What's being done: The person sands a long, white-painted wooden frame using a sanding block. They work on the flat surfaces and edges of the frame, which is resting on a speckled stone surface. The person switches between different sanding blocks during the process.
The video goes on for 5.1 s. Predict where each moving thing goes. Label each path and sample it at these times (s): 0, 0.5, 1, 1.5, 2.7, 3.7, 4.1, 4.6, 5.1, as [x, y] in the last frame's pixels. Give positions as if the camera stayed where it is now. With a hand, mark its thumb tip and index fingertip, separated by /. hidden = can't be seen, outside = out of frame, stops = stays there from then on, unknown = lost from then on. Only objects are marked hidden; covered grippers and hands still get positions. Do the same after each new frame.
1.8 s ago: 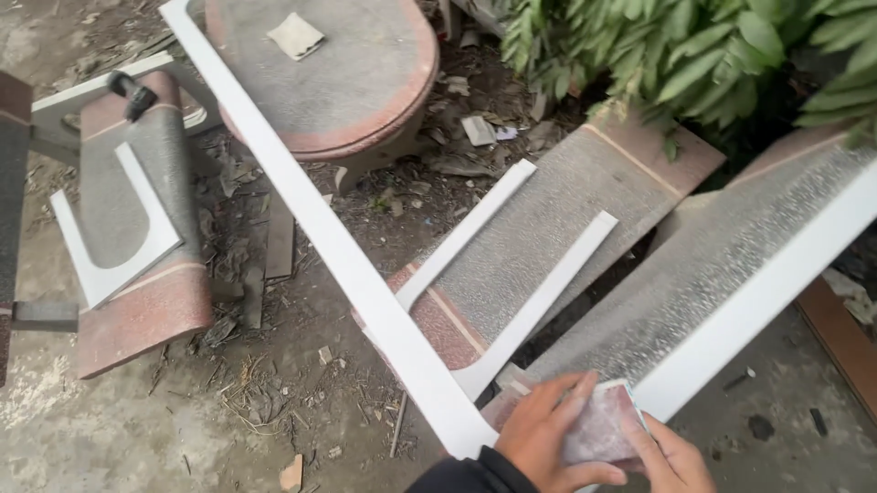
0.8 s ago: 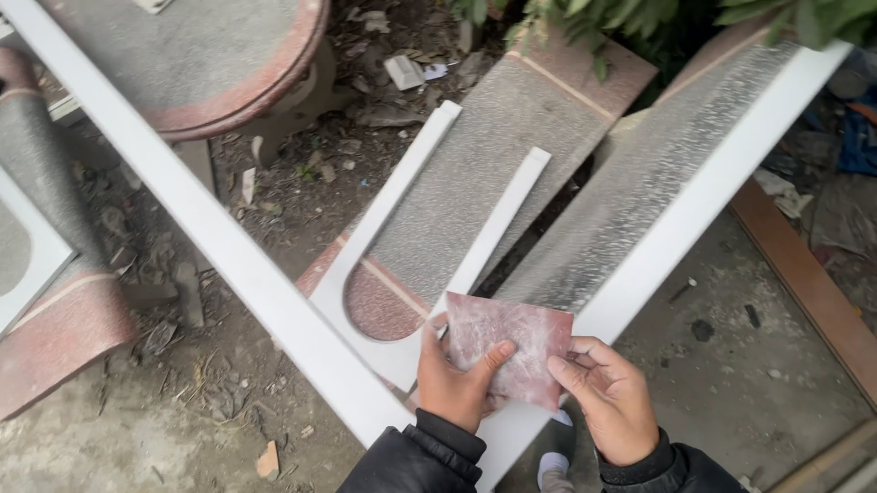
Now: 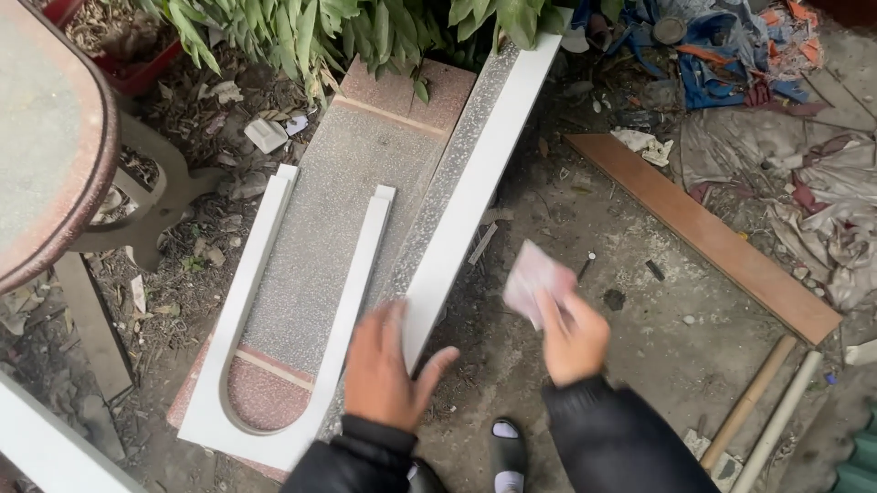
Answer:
folded reddish sandpaper: [537, 283] [480, 228] [436, 270] [469, 215] [540, 97] hidden hidden [504, 197] [472, 283]
left hand: [459, 357]/[411, 309] [431, 365]/[395, 292] [430, 365]/[396, 289] [436, 375]/[390, 288] [416, 337]/[403, 313] [449, 328]/[409, 301] [439, 324]/[407, 291] [425, 370]/[400, 283] [367, 453]/[360, 393]
right hand: [540, 298]/[544, 328] [456, 265]/[459, 258] [437, 286]/[449, 249] [471, 224]/[501, 213] [525, 93]/[535, 110] [543, 66]/[546, 83] [553, 83]/[559, 67] [489, 186]/[502, 172] [452, 289]/[475, 285]

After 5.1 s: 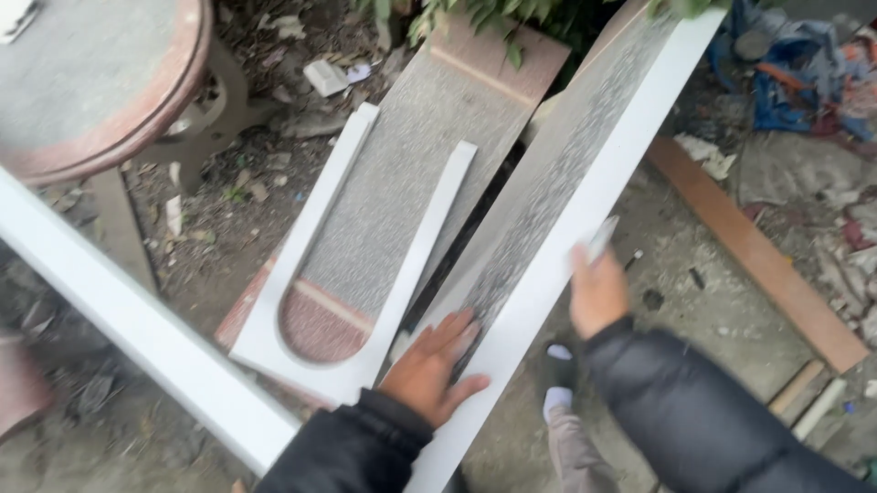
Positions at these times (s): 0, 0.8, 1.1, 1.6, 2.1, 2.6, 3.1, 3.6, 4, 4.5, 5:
folded reddish sandpaper: [600, 240] outside outside outside outside outside outside outside outside outside [405, 455]
left hand: [488, 382]/[478, 326] [424, 454]/[433, 399] [423, 450]/[430, 399] [426, 454]/[432, 396] [425, 451]/[431, 396] [405, 475]/[414, 443] outside outside outside outside [399, 463]/[411, 434]
right hand: [583, 241]/[596, 244] outside/[459, 457] outside outside/[439, 491] outside outside outside/[355, 482] outside/[378, 444] outside/[374, 450] outside/[344, 487] [484, 452]/[491, 436]

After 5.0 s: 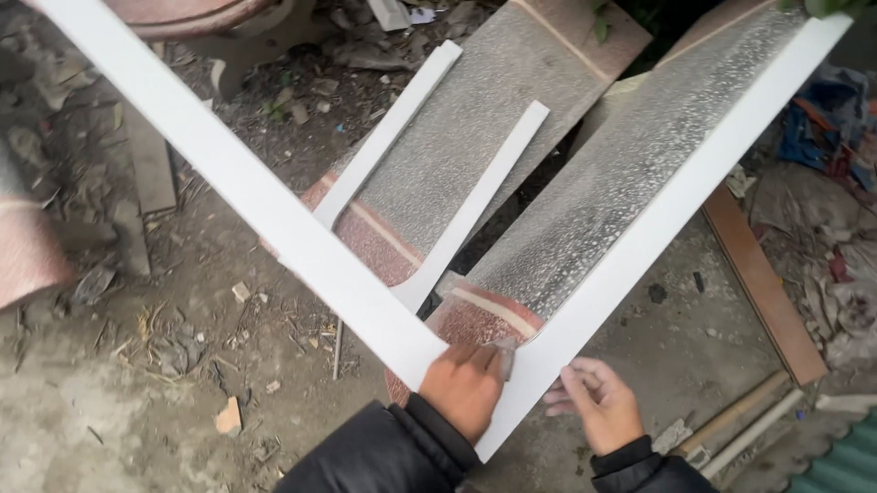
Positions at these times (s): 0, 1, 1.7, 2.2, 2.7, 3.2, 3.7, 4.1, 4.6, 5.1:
folded reddish sandpaper: [499, 362] [572, 290] [566, 285] [580, 283] [592, 274] [586, 283] [607, 192] [647, 168] [682, 159] [674, 192]
left hand: [492, 367]/[506, 344] [579, 301]/[589, 282] [586, 275]/[579, 288] [596, 275]/[600, 274] [596, 278]/[606, 268] [591, 282]/[579, 284] [614, 184]/[613, 185] [642, 163]/[622, 159] [677, 182]/[649, 178] [639, 230]/[621, 200]
right hand: [567, 373]/[568, 363] [578, 331]/[581, 323] [566, 333]/[571, 321] [573, 338]/[579, 319] [577, 342]/[585, 320] [575, 339]/[583, 322] [630, 315]/[649, 301] [671, 174]/[661, 169] [707, 144]/[685, 133] [681, 190]/[664, 205]

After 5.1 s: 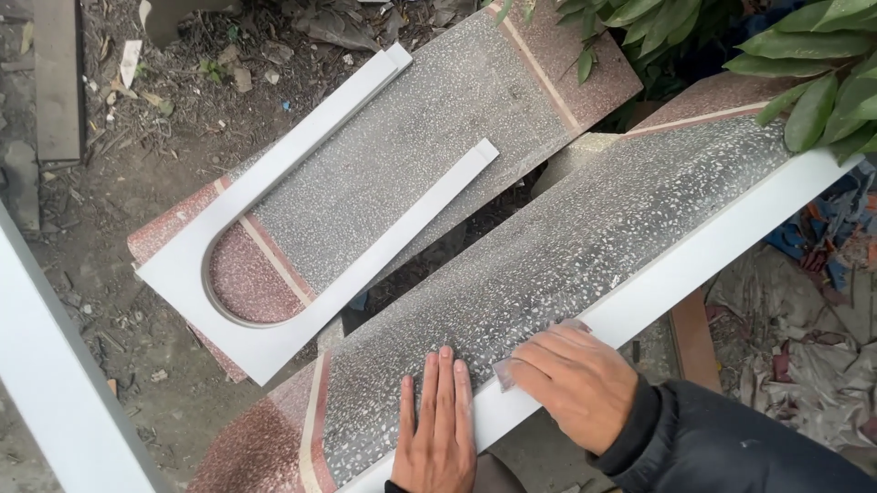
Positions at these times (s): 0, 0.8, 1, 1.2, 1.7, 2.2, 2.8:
folded reddish sandpaper: [528, 360] [529, 353] [692, 228] [583, 319] [641, 267] [722, 198] hidden
left hand: [459, 413]/[456, 361] [450, 394]/[448, 354] [452, 394]/[448, 355] [471, 406]/[446, 356] [437, 391]/[435, 365] [444, 384]/[439, 362] [465, 477]/[443, 343]
right hand: [536, 362]/[512, 373] [545, 352]/[528, 360] [710, 244]/[665, 240] [631, 308]/[594, 305] [694, 247]/[643, 262] [749, 192]/[716, 196] [759, 206]/[722, 197]

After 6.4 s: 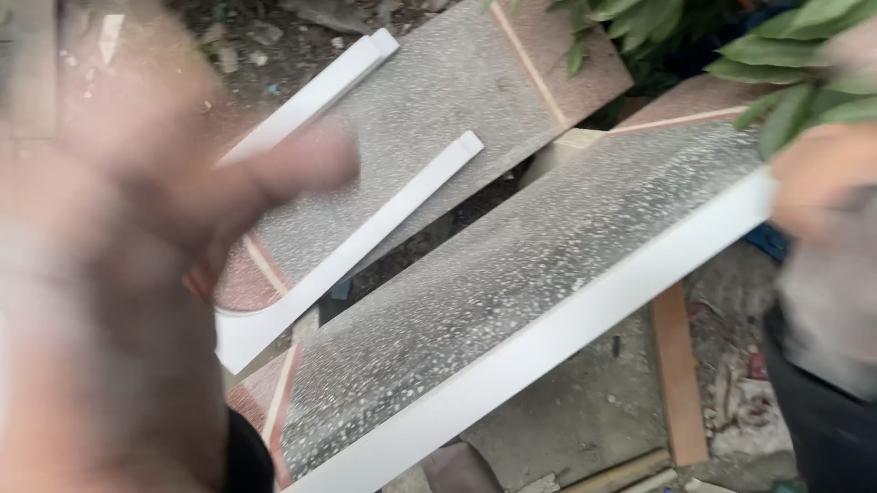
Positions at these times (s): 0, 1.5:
folded reddish sandpaper: [836, 294] [621, 259]
left hand: [411, 400]/[335, 203] [516, 388]/[492, 289]
right hand: [742, 263]/[728, 121] [677, 243]/[621, 249]

